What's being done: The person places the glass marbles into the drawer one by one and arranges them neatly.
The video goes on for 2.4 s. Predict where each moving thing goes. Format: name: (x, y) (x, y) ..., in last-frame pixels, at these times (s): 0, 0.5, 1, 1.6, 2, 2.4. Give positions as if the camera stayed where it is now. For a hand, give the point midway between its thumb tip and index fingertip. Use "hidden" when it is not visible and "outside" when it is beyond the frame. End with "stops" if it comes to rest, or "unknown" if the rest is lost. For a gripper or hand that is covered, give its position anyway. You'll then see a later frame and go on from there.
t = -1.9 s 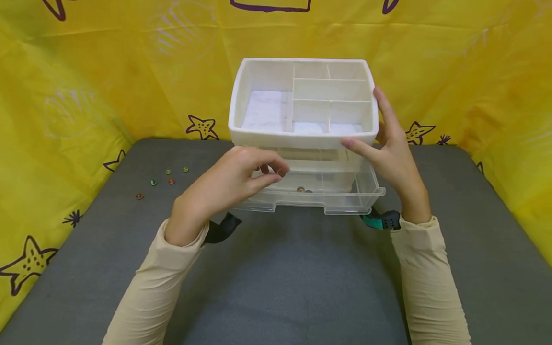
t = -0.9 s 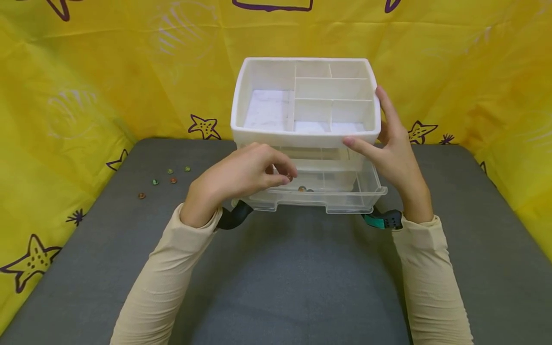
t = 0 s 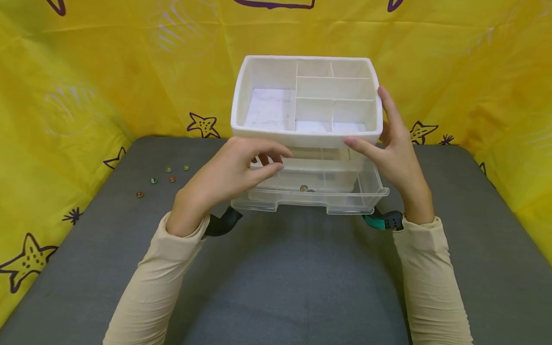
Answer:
left hand: (282, 162) (256, 152) (237, 149) (217, 142) (212, 141) (207, 146)

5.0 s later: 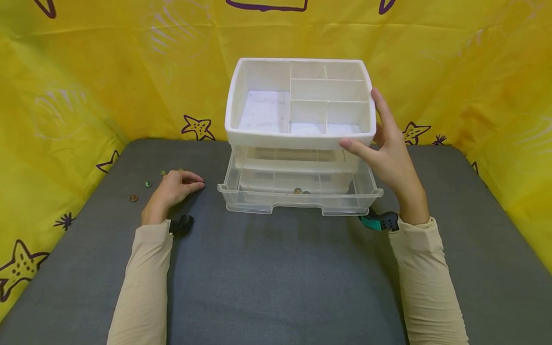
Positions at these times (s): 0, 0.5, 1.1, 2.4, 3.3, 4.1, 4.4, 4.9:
green glass marble: hidden hidden hidden (203, 152) (206, 147) (214, 149) (227, 152) (248, 164)
left hand: (198, 184) (199, 184) (197, 177) (200, 153) (203, 148) (214, 151) (226, 157) (248, 168)

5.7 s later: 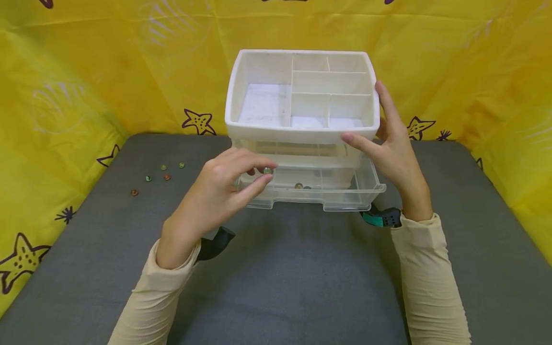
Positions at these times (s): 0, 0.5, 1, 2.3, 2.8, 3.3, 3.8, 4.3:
green glass marble: (268, 172) (278, 171) (284, 174) hidden (296, 187) stops
left hand: (270, 175) (280, 173) (285, 176) (290, 178) (289, 175) (271, 161) (235, 154) (215, 151)

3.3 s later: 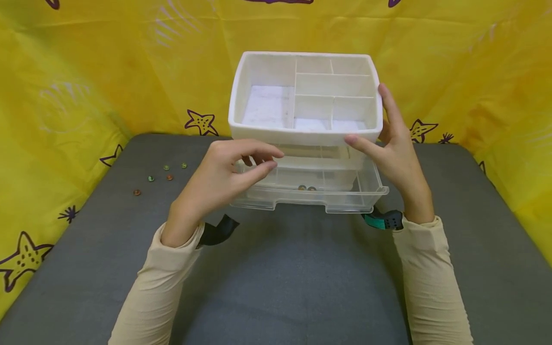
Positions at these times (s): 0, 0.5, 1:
left hand: (274, 162) (239, 155) (219, 152)

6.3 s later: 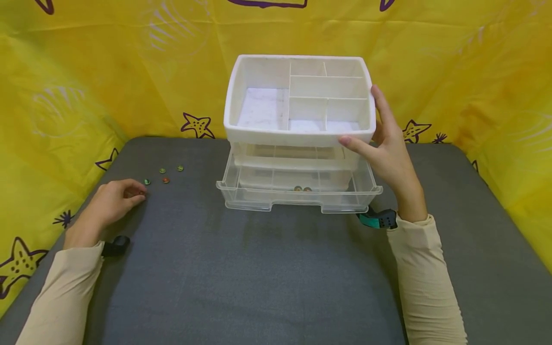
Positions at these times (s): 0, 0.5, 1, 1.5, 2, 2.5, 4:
red-orange glass marble: (143, 194) (154, 186) (163, 176) (174, 171) (181, 166) (189, 161) (249, 162)
left hand: (140, 195) (150, 188) (160, 180) (172, 174) (178, 169) (186, 164) (247, 167)

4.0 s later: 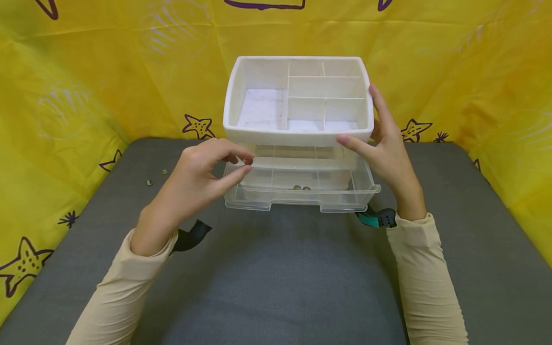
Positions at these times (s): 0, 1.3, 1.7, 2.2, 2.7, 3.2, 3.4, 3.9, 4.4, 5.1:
red-orange glass marble: (248, 162) (282, 170) (284, 174) (285, 178) (287, 183) (288, 188) stops
left hand: (246, 167) (282, 175) (284, 179) (286, 182) (286, 184) (286, 177) (284, 176) (264, 162) (245, 153) (210, 155)

